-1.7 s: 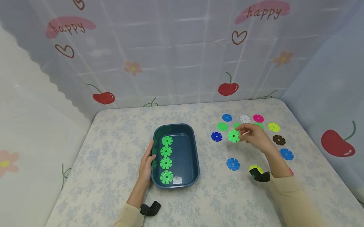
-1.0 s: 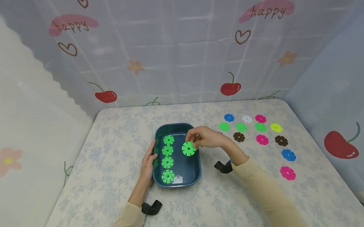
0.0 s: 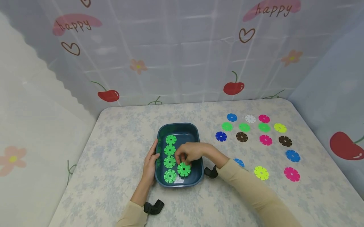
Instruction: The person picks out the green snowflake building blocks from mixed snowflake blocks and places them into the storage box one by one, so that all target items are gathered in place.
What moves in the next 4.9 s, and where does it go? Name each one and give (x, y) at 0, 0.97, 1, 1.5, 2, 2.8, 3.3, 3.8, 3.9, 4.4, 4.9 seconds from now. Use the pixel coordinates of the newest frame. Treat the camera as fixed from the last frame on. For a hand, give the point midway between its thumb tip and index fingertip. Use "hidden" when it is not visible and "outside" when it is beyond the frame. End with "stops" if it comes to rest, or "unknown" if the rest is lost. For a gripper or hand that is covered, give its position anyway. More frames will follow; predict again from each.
right hand: (184, 165) (184, 169) (184, 169) (184, 168) (193, 146) (268, 120) (270, 125) (269, 127) (268, 127) (270, 126) (270, 124)

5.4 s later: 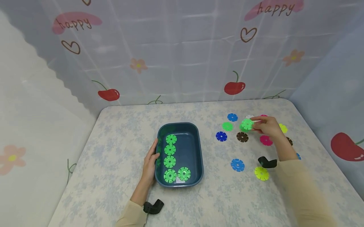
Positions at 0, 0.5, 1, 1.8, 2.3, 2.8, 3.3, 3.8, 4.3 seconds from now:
green snowflake block: (247, 124) (218, 127) (190, 141) (182, 157) (184, 161) stops
right hand: (253, 122) (223, 124) (192, 137) (184, 151) (185, 156) (186, 156) (186, 156) (182, 153) (221, 123)

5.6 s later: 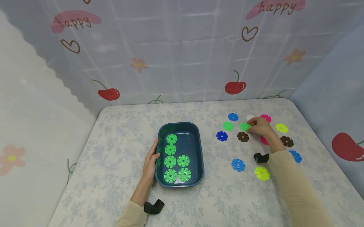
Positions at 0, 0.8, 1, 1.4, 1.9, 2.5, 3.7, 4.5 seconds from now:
green snowflake block: (245, 127) (246, 126) (246, 126) (247, 126) (241, 120) (209, 121) (181, 146) (182, 148)
right hand: (248, 127) (250, 127) (252, 125) (253, 125) (247, 118) (213, 117) (181, 139) (183, 142)

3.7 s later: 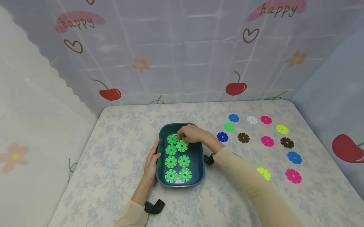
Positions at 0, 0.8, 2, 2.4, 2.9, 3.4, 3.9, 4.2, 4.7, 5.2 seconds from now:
right hand: (182, 139) (184, 143) (183, 142) (186, 132) (221, 117) (235, 117) (233, 123) stops

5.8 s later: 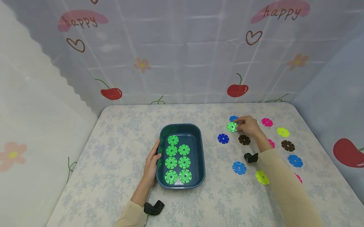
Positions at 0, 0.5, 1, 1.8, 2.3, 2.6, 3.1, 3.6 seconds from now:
green snowflake block: (232, 127) (224, 120) (195, 124) (185, 135) (184, 137) stops
right hand: (237, 125) (228, 117) (198, 119) (187, 129) (185, 131) (185, 132) stops

